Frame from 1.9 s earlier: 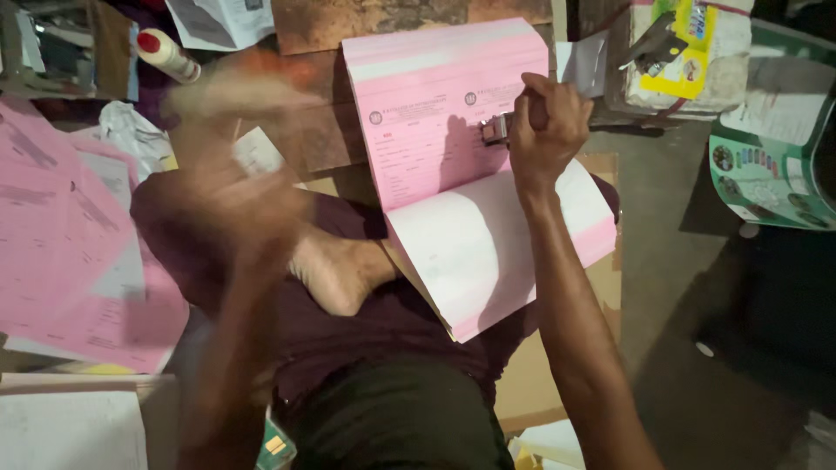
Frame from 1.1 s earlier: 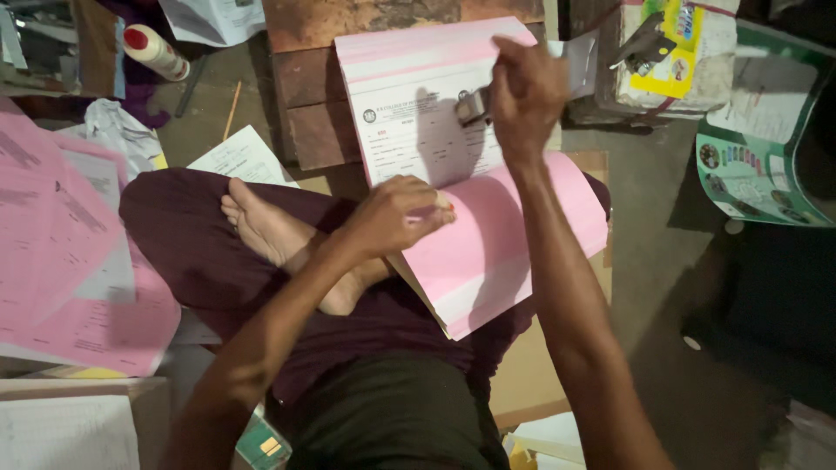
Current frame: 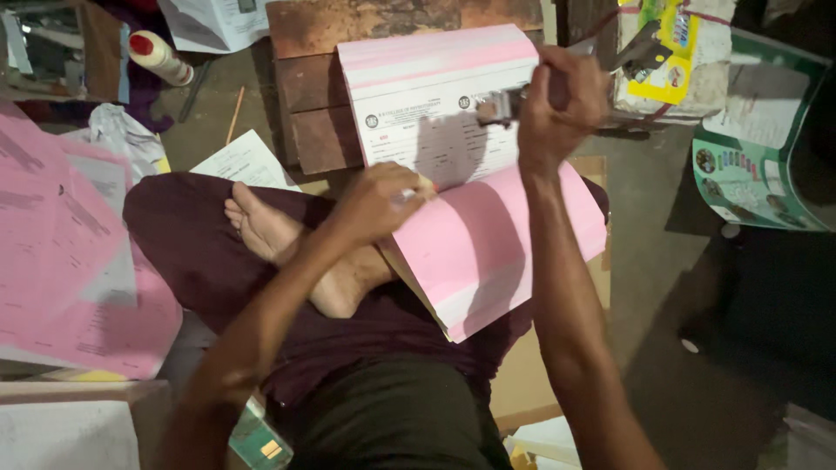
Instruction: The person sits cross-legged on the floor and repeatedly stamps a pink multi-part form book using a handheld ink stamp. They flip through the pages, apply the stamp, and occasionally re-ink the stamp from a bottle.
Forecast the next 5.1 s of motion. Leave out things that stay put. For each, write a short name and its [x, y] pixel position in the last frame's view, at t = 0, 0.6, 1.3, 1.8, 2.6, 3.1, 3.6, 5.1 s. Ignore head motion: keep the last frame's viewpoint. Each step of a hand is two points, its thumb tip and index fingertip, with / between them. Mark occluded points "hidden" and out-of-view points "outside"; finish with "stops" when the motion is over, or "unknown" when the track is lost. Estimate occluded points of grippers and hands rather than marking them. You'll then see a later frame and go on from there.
metal numbering stamp: [506, 107] [520, 86] [477, 112] [499, 123] [482, 115] [498, 99] [502, 85] [503, 140]
left hand: [430, 195]/[431, 192] [459, 241]/[451, 236] [441, 218]/[438, 212] [441, 213]/[440, 209] [419, 179]/[414, 172] [441, 216]/[430, 214] [403, 141]/[396, 130] [388, 143]/[384, 113]
right hand: [539, 66]/[537, 53] [559, 49]/[566, 34] [502, 70]/[498, 60] [536, 87]/[541, 65] [504, 78]/[499, 66] [540, 50]/[536, 38] [542, 47]/[538, 40] [529, 94]/[529, 80]

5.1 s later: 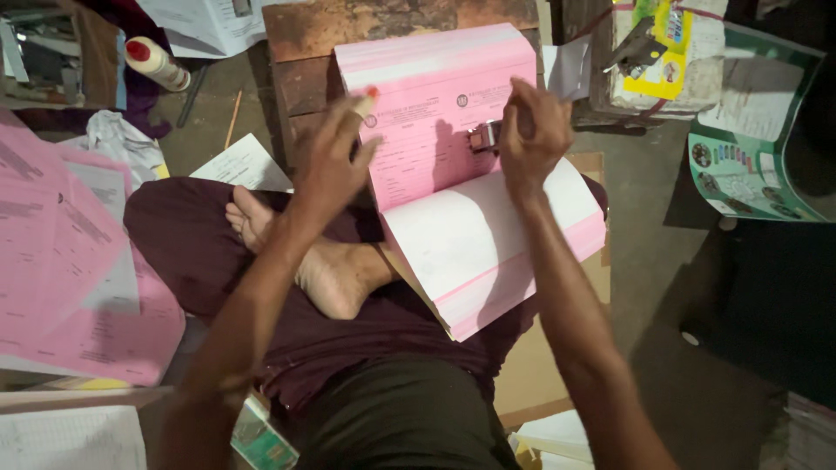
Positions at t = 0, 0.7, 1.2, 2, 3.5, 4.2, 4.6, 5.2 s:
metal numbering stamp: [491, 134] [465, 111] [474, 108] [462, 112] [496, 97] [469, 110] [492, 95] [477, 104]
left hand: [376, 141]/[370, 111] [382, 149]/[378, 113] [429, 205]/[421, 197] [382, 141]/[371, 107] [438, 220]/[431, 212] [413, 172]/[406, 152] [427, 200]/[416, 196] [435, 216]/[421, 211]
right hand: [515, 88]/[515, 74] [485, 70]/[481, 61] [501, 63]/[496, 53] [482, 75]/[480, 65] [526, 43]/[523, 35] [488, 74]/[486, 68] [522, 39]/[520, 31] [501, 54]/[498, 47]

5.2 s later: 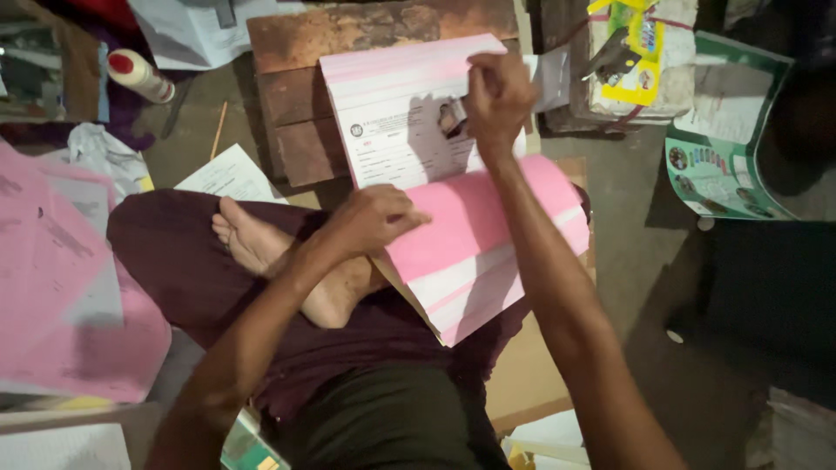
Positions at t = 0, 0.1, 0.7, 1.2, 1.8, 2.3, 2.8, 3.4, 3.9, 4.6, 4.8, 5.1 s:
metal numbering stamp: [457, 115] [448, 122] [445, 117] [450, 120] [443, 119] [441, 121] [448, 122] [447, 124] [450, 121] [474, 101] [443, 126] [477, 97]
left hand: [420, 224]/[407, 220] [404, 184]/[395, 160] [383, 158]/[368, 128] [395, 175]/[382, 156] [369, 153]/[357, 117] [377, 156]/[364, 132] [382, 151]/[368, 127] [365, 145]/[353, 123] [365, 143]/[357, 124] [408, 198]/[403, 194] [376, 161]/[364, 138] [416, 214]/[414, 212]
right hand: [478, 67]/[475, 61] [468, 88]/[465, 79] [462, 84]/[457, 78] [468, 82]/[467, 76] [456, 85]/[454, 80] [459, 86]/[454, 81] [463, 87]/[462, 83] [462, 81]/[461, 79] [468, 78]/[468, 77] [508, 37]/[507, 35] [457, 91]/[454, 89] [506, 38]/[501, 33]

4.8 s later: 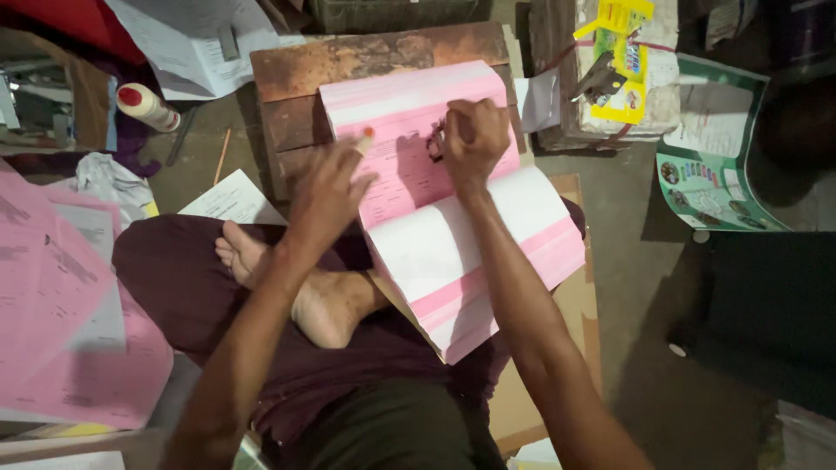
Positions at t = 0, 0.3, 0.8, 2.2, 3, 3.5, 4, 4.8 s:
metal numbering stamp: [439, 141] [471, 113] [475, 108] [440, 137] [478, 158] [478, 155] [448, 130] [480, 132]
left hand: [375, 176]/[362, 154] [415, 227]/[412, 225] [394, 189]/[388, 179] [352, 149]/[326, 115] [430, 106]/[432, 78] [370, 158]/[359, 138] [417, 225]/[415, 215] [379, 172]/[380, 168]
right hand: [452, 107]/[449, 106] [498, 56]/[493, 52] [503, 57]/[503, 53] [459, 98]/[453, 94] [499, 128]/[498, 119] [491, 105]/[492, 90] [466, 94]/[462, 83] [520, 87]/[515, 81]

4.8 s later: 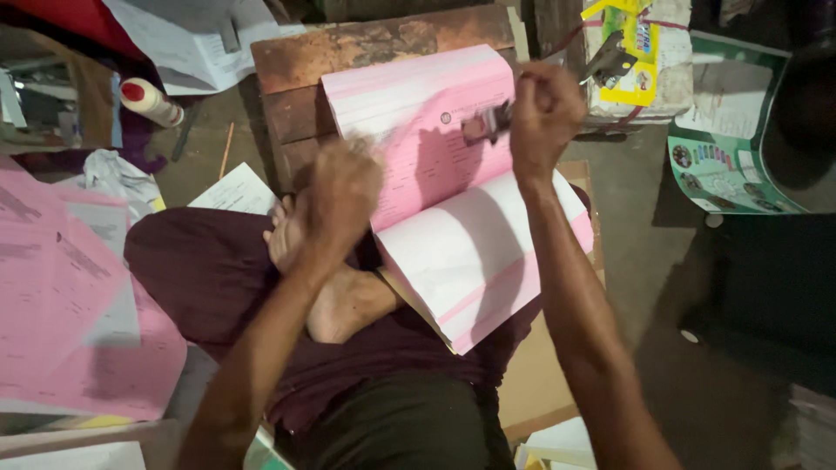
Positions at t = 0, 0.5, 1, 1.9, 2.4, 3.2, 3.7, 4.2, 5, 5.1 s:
metal numbering stamp: [490, 124] [458, 127] [482, 151] [472, 98] [465, 109] [450, 136] [454, 134] [451, 134] [465, 98] [475, 107]
left hand: [388, 166]/[388, 162] [428, 213]/[425, 205] [367, 155]/[361, 135] [408, 183]/[402, 183] [374, 149]/[369, 144] [396, 192]/[383, 178] [404, 199]/[397, 188] [412, 200]/[400, 189] [380, 162]/[371, 160] [415, 208]/[409, 203]
right hand: [530, 78]/[526, 72] [479, 94]/[476, 85] [505, 109]/[502, 105] [515, 50]/[513, 40] [497, 54]/[495, 48] [464, 98]/[463, 94] [472, 92]/[472, 88] [465, 86]/[466, 87] [508, 42]/[505, 37] [505, 42]/[501, 42]

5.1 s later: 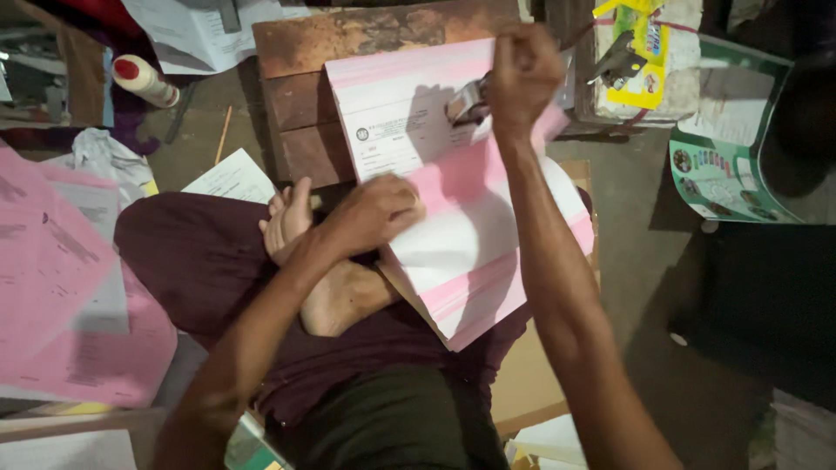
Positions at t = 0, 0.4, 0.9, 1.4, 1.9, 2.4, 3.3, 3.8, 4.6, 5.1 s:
metal numbering stamp: [472, 101] [459, 98] [459, 102] [448, 124] [488, 88] [455, 118] [506, 116] [444, 125] [539, 191] [492, 154]
pink and white form book: [453, 187] [448, 182] [448, 185] [445, 187] [446, 181] [458, 189] [455, 194] [448, 191] [515, 224] [515, 224]
left hand: [411, 202]/[404, 197] [380, 155]/[376, 150] [373, 147]/[367, 136] [379, 155]/[382, 143] [407, 216]/[407, 211] [409, 214]/[409, 211] [435, 231]/[439, 225] [414, 203]/[400, 195] [370, 131]/[371, 129] [338, 150]/[341, 140]
right hand: [504, 34]/[499, 34] [490, 43]/[489, 44] [485, 44]/[487, 41] [472, 78]/[472, 74] [530, 47]/[528, 40] [471, 69]/[470, 65] [548, 70]/[546, 63] [460, 89]/[456, 78] [568, 168]/[571, 153] [518, 129]/[522, 105]

